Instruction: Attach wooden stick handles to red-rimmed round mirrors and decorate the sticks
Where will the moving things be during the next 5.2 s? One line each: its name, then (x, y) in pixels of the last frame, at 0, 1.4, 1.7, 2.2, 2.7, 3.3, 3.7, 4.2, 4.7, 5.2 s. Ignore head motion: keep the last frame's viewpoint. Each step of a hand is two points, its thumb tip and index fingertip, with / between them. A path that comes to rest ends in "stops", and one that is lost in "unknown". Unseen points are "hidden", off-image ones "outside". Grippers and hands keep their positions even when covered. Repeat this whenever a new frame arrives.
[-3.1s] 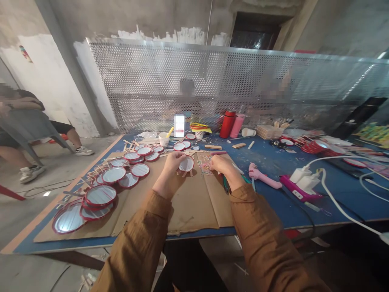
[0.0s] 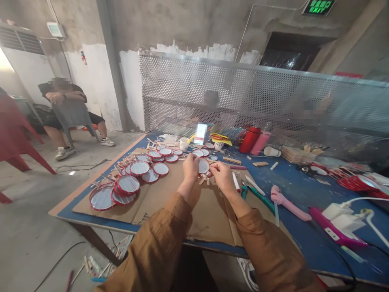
small red-rimmed round mirror: (202, 166) (209, 163) (211, 162) (210, 161) (218, 160) (216, 160) (214, 162) (214, 162) (213, 162) (209, 171)
left hand: (198, 158)/(198, 159) (202, 152)/(203, 155) (206, 158)/(204, 160) (204, 159)/(204, 161) (210, 165)/(212, 155) (207, 165)/(209, 157) (206, 166)/(207, 159) (205, 166)/(207, 160) (204, 166)/(206, 160) (192, 152)/(195, 152)
right hand: (211, 167)/(209, 169) (213, 164)/(212, 164) (213, 164)/(213, 164) (214, 162)/(213, 161) (220, 159)/(219, 159) (219, 161)/(216, 161) (217, 161)/(215, 161) (216, 162)/(214, 163) (215, 161)/(212, 162) (209, 166)/(208, 167)

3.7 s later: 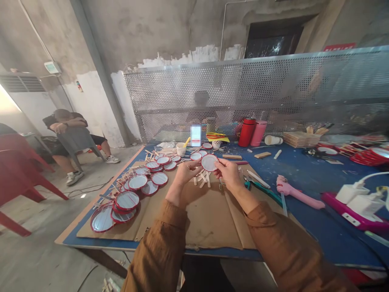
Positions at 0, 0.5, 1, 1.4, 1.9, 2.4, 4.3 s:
small red-rimmed round mirror: (210, 163) (209, 163) (209, 163) (207, 173) (176, 179) stops
left hand: (204, 168)/(204, 161) (202, 168)/(204, 162) (201, 168)/(204, 162) (188, 157)/(191, 156) (195, 165)/(199, 164) (208, 180)/(215, 179) (204, 169)/(206, 172)
right hand: (213, 161)/(212, 162) (212, 162)/(212, 164) (212, 162)/(210, 163) (207, 168)/(207, 169) (200, 200)/(208, 204) (200, 196)/(204, 202) (206, 165)/(206, 166)

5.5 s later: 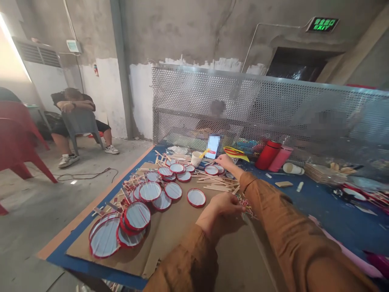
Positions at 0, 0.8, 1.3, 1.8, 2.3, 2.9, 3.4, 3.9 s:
left hand: (246, 210)/(238, 213) (244, 212)/(240, 216) (242, 213)/(238, 216) (255, 229)/(244, 228) (252, 228)/(245, 230) (249, 228)/(245, 230) stops
right hand: (216, 161)/(216, 164) (212, 163)/(212, 163) (234, 158)/(233, 160) (242, 186)/(234, 183) (241, 187)/(236, 188) (233, 180)/(230, 180) (227, 176)/(226, 176) unknown

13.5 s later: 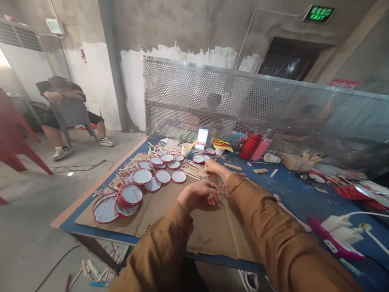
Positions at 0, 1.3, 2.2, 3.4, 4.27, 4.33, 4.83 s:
flat wooden stick: hidden (212, 196) (213, 196) (211, 189) stops
white marker with red end: (237, 190) (237, 190) (238, 186) (229, 185) (226, 185) (225, 185) (223, 184)
left hand: (223, 196)/(220, 196) (220, 193)/(217, 192) (219, 194)/(218, 191) (219, 182)/(215, 183) stops

